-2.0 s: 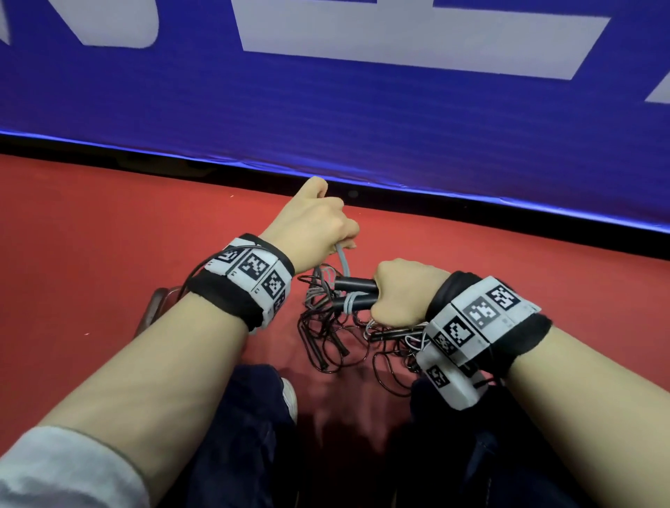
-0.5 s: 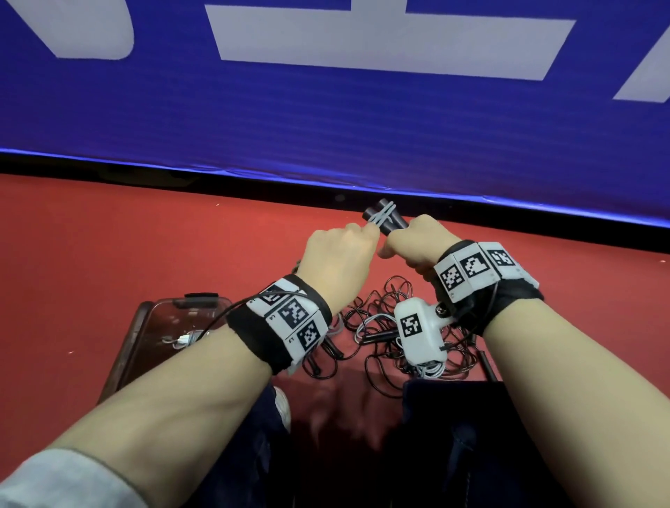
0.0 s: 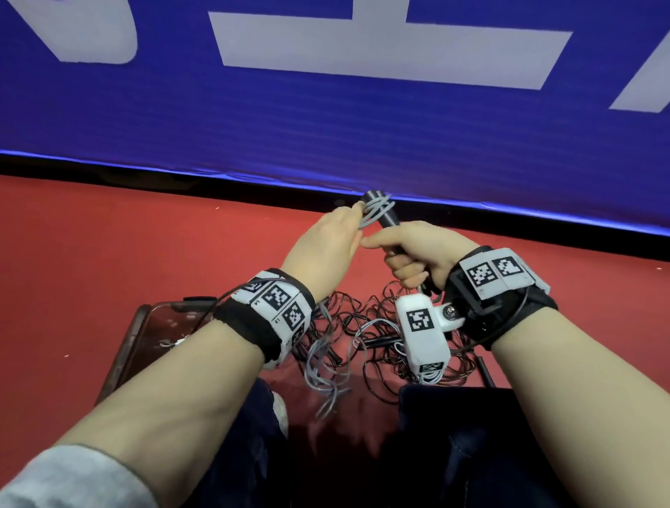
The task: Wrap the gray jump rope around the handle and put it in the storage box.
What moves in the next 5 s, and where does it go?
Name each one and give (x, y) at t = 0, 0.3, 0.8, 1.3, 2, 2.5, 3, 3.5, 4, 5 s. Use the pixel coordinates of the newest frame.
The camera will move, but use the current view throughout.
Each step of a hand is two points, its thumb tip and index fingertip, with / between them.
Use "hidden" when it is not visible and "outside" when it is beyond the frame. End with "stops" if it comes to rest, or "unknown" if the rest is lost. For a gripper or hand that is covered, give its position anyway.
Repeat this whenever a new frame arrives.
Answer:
gray jump rope with black handles: (386, 217) (378, 225) (380, 222) (371, 217) (406, 202) (381, 223) (380, 212) (378, 206) (365, 210) (358, 197)
left hand: (359, 226)/(362, 206) (335, 228)/(347, 194) (371, 203)/(371, 232) (349, 200)/(338, 219) (355, 207)/(337, 247) (368, 184)/(367, 230) (367, 211)/(354, 213) (358, 184)/(335, 194) (365, 178)/(338, 198) (352, 185)/(326, 197)
right hand: (360, 245)/(397, 242) (365, 179)/(382, 244) (371, 171)/(385, 238) (342, 238)/(385, 244) (406, 153)/(406, 229) (368, 182)/(386, 247) (376, 167)/(379, 243) (396, 151)/(382, 233) (351, 237)/(356, 233) (361, 218)/(372, 220)

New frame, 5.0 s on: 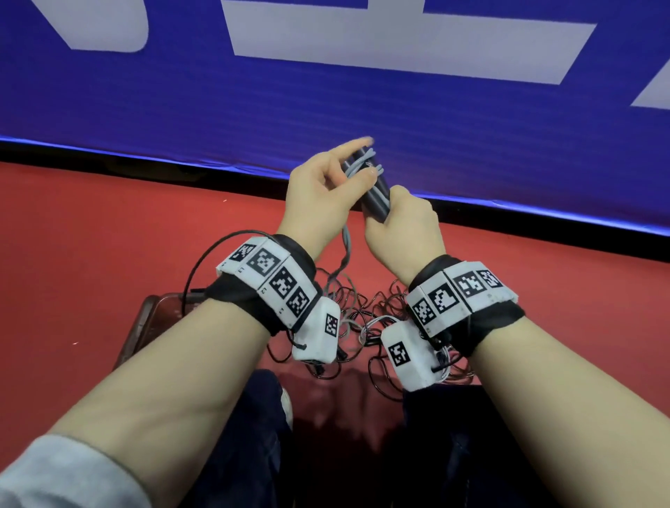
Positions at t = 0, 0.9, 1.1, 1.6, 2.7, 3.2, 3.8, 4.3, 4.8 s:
gray jump rope with black handles: (373, 191) (386, 194) (397, 186) (413, 181) (408, 151) (392, 168) (377, 185) (375, 194) (408, 165)
left hand: (367, 178)/(341, 189) (376, 178)/(355, 201) (368, 179)/(371, 201) (382, 187)/(376, 211) (386, 156)/(402, 186) unknown
right hand: (374, 212)/(386, 214) (386, 212)/(392, 214) (396, 204)/(402, 210) (395, 199)/(414, 207) (373, 176)/(398, 185) unknown

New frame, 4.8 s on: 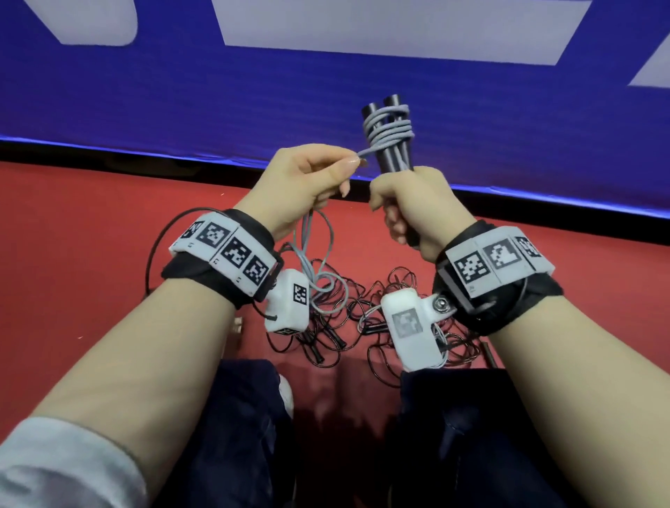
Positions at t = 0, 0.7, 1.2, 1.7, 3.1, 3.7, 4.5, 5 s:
gray jump rope with black handles: (394, 150) (381, 142) (371, 160) (363, 173) (389, 163) (401, 146) (385, 139) (377, 183)
left hand: (350, 161)/(359, 164) (367, 127)/(372, 142) unknown
right hand: (371, 205)/(386, 205) (368, 201)/(404, 200) unknown

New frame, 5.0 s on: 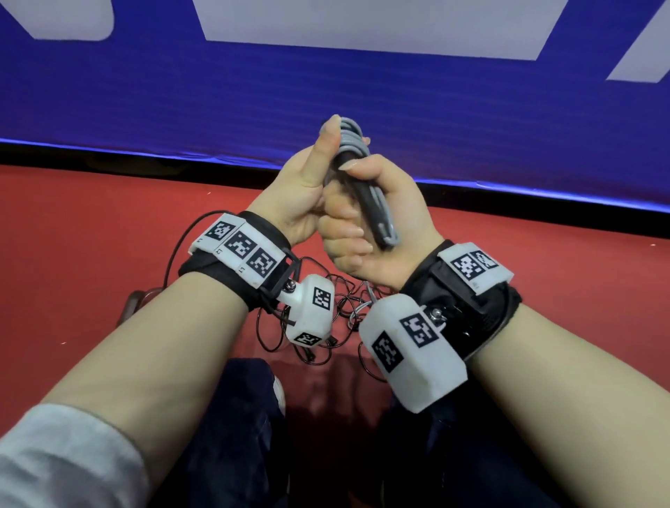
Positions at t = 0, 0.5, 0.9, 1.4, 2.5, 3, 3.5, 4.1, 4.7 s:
gray jump rope with black handles: (359, 178) (343, 180) (342, 172) (369, 158) (383, 135) (382, 134) (360, 151) (371, 153) (370, 152)
left hand: (334, 117)/(368, 155) (367, 153)/(328, 170) (371, 148)/(325, 168) (372, 144)/(353, 138) (366, 127)/(376, 122) (374, 114)/(401, 135) (366, 134)/(356, 143) (366, 161)/(371, 149) (364, 138)/(350, 139)
right hand: (346, 164)/(355, 207) (339, 216)/(359, 212) (347, 214)/(357, 213) (353, 217)/(362, 213) (374, 196)/(410, 193) (364, 175)/(402, 184) (340, 186)/(335, 193) (366, 182)/(383, 176) (353, 208)/(373, 202)

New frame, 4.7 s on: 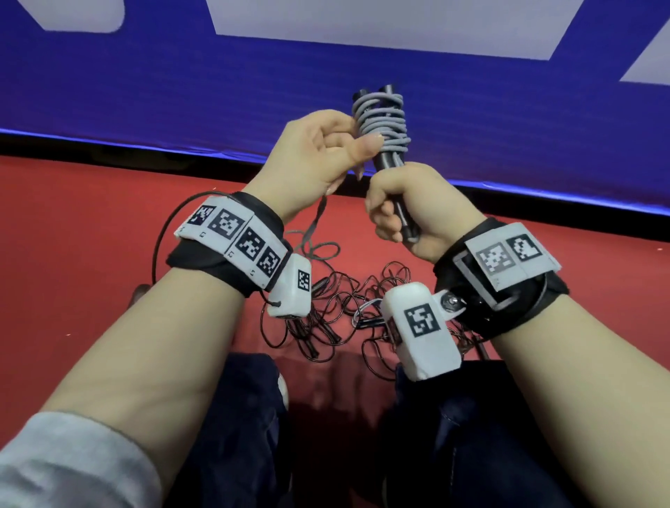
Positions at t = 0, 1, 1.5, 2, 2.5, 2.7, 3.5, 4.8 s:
gray jump rope with black handles: (386, 149) (373, 147) (352, 156) (350, 144) (374, 132) (377, 124) (366, 115) (357, 142)
left hand: (380, 134)/(366, 135) (374, 121)/(368, 136) (380, 130)/(338, 157) (368, 131)/(327, 145) (360, 141)/(344, 132) (361, 136)/(347, 134) (351, 110)/(400, 129) (360, 130)/(330, 145)
right hand: (366, 205)/(388, 199) (363, 178)/(341, 205) (351, 191)/(379, 161) (341, 176)/(364, 183) (383, 142)/(384, 163) (390, 130)/(381, 152) (377, 126)/(345, 154) (373, 157)/(356, 170)

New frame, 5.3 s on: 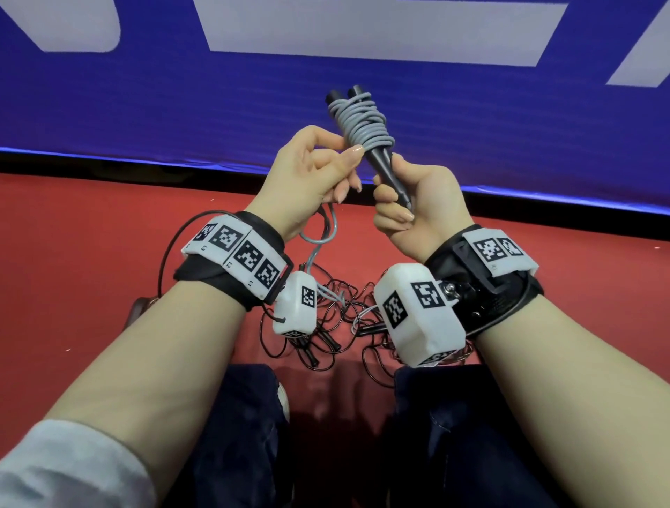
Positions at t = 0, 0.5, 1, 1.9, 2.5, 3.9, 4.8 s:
gray jump rope with black handles: (371, 141) (348, 128) (353, 154) (327, 153) (359, 129) (354, 127) (329, 149)
left hand: (358, 147)/(346, 149) (349, 130)/(368, 148) (355, 136)/(347, 180) (354, 144)/(319, 175) (357, 141)/(335, 181) (342, 132)/(346, 166) (357, 144)/(325, 160)
right hand: (391, 159)/(380, 177) (355, 176)/(365, 182) (367, 179)/(347, 208) (337, 192)/(352, 199) (383, 155)/(372, 176) (382, 161)/(359, 166) (347, 183)/(338, 200)

